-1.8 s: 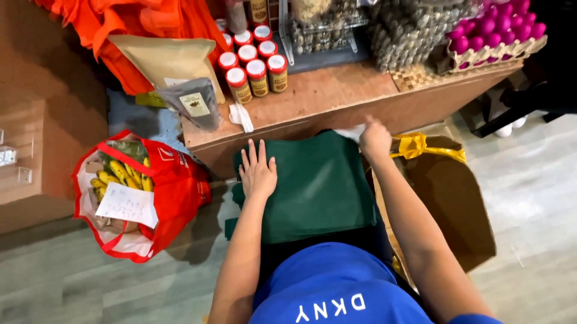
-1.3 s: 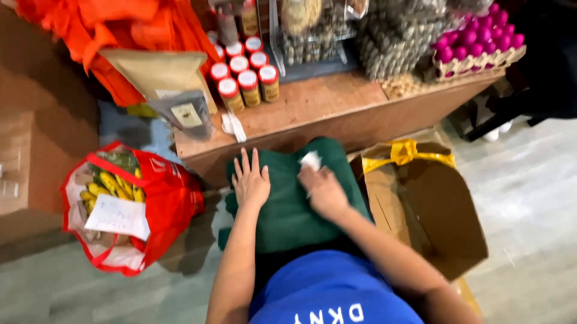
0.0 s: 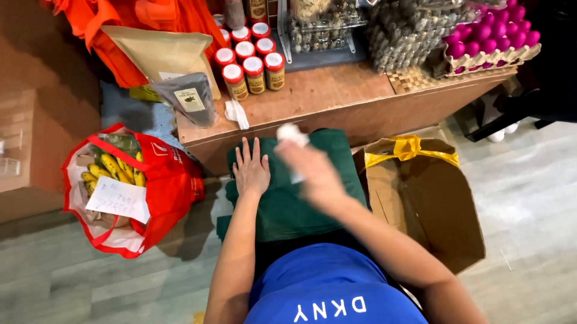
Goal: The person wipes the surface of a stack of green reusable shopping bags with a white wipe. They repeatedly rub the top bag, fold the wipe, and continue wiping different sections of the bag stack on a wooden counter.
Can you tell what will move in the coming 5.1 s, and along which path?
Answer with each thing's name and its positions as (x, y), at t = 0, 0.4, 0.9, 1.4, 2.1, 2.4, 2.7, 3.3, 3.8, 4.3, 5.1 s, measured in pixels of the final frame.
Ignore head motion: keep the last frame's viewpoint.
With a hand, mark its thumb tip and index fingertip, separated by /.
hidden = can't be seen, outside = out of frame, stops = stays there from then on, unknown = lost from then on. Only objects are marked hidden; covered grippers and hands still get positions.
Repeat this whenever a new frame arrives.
white wipe: (291, 136) (351, 149) (299, 156) (282, 201) (266, 156) (264, 170) (220, 160) (266, 139) (219, 155) (264, 172) (283, 206)
left hand: (265, 157)/(257, 140) (267, 159)/(258, 141) (294, 150)/(280, 127) (268, 218)/(278, 193) (262, 169)/(266, 148) (264, 192)/(271, 169) (220, 174)/(208, 149) (259, 144)/(263, 133) (214, 156)/(210, 146) (262, 193)/(268, 171) (281, 222)/(297, 209)
right hand: (302, 169)/(276, 149) (356, 157)/(343, 136) (326, 153)/(331, 117) (319, 167)/(323, 147) (319, 166)/(323, 149) (318, 169)/(322, 149) (317, 168)/(320, 150) stops

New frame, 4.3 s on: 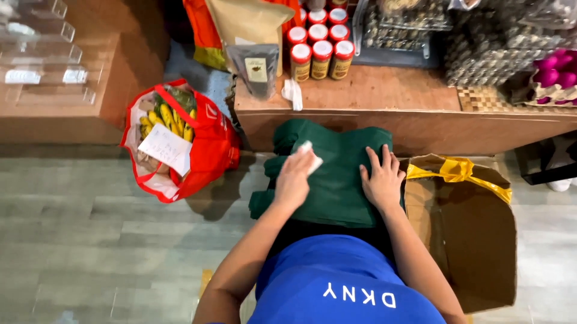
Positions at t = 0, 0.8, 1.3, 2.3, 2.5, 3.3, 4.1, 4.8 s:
white wipe: (309, 157) (321, 194) (270, 195) (315, 128) (335, 143) (346, 138) hidden hidden
left hand: (302, 176)/(313, 157) (315, 208)/(335, 200) (265, 208)/(275, 189) (303, 170)/(300, 138) (309, 161)/(301, 139) (302, 158)/(298, 139) (309, 158)/(301, 138) (312, 162)/(302, 140)
right hand: (361, 168)/(368, 149) (362, 169)/(367, 151) (362, 168)/(366, 150) (310, 141)/(309, 124) (318, 154)/(327, 137) (339, 152)/(337, 136) (356, 200)/(340, 177) (344, 150)/(337, 139)

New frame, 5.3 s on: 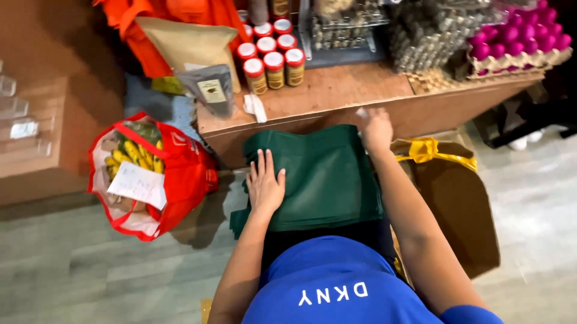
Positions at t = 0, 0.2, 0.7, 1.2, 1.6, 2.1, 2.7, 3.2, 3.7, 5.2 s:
white wipe: (362, 114) (329, 115) (299, 155) (252, 147) (300, 177) (240, 195) (278, 130) (251, 142) (211, 158) (306, 167)
left hand: (283, 172)/(268, 152) (293, 166)/(275, 143) (294, 155)/(301, 146) (250, 150)/(254, 142) (293, 172)/(299, 151) (235, 198)/(242, 189) (278, 133)/(276, 126) (255, 140)/(256, 147) (207, 156)/(212, 153) (307, 152)/(312, 153)
right hand: (365, 117)/(366, 108) (342, 125)/(339, 108) (330, 161)/(326, 147) (329, 163)/(328, 149) (329, 163)/(327, 150) (330, 161)/(329, 149) (330, 162)/(329, 151) (331, 161)/(330, 151) (330, 161)/(329, 150) (304, 155)/(303, 157)

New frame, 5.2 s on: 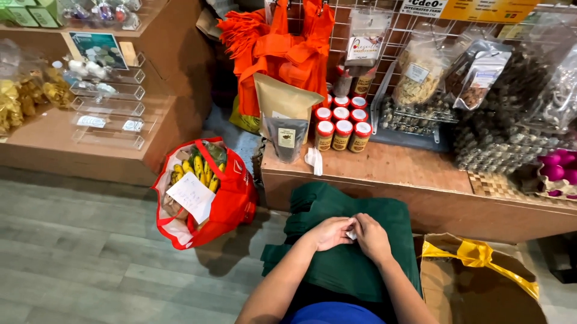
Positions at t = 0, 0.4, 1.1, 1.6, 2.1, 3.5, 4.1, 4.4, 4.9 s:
white wipe: (352, 233) (351, 233) (352, 233) (351, 232) (352, 233) (352, 233) (354, 234) (340, 211) (321, 236)
left hand: (356, 219)/(361, 221) (356, 219)/(361, 222) (354, 218)/(360, 223) (357, 218)/(361, 222) (356, 219)/(360, 222) (357, 219)/(360, 223) (337, 222)/(338, 210) (319, 228)/(308, 209) (313, 229)/(308, 208)
right hand: (354, 220)/(352, 222) (354, 221)/(352, 223) (355, 220)/(354, 225) (354, 220)/(353, 222) (354, 220)/(353, 223) (354, 220)/(353, 224) (357, 218)/(353, 218) (347, 195)/(341, 195) (324, 228)/(319, 210)

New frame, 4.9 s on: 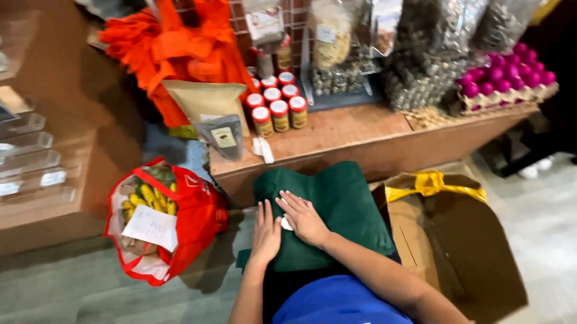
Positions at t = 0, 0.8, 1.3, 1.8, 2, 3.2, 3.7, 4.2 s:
white wipe: (287, 223) (298, 254) (370, 200) (335, 184) (356, 167) (238, 219) (279, 167) (253, 193)
left hand: (278, 220)/(267, 200) (277, 220)/(266, 201) (283, 218)/(268, 202) (299, 217)/(285, 196) (300, 217)/(284, 195) (240, 232)/(226, 206) (279, 170)/(280, 165) (258, 193)/(253, 199)
right hand: (287, 215)/(276, 200) (298, 238)/(275, 233) (366, 195)/(367, 170) (335, 172)/(327, 163) (361, 165)/(355, 152) (342, 199)/(341, 187) stops

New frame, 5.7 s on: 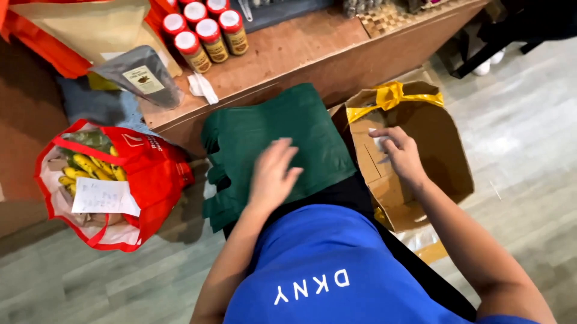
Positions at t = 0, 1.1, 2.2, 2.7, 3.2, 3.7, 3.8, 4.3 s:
white wipe: (379, 140) hidden outside outside (312, 29) (286, 34) (318, 22) (292, 32)
green reusable shopping bag: (278, 148) (273, 150) (294, 21) (299, 36) stops
left hand: (301, 170)/(295, 149) (322, 163)/(328, 152) outside (277, 66)/(273, 51) (273, 68)/(270, 58) (270, 70)/(269, 60) (270, 69)/(269, 58) (269, 73)/(265, 65)
right hand: (379, 144)/(368, 135) (339, 147)/(335, 144) outside outside (326, 34)/(321, 30) (301, 40)/(292, 30) (329, 24)/(326, 13) (304, 39)/(295, 32)

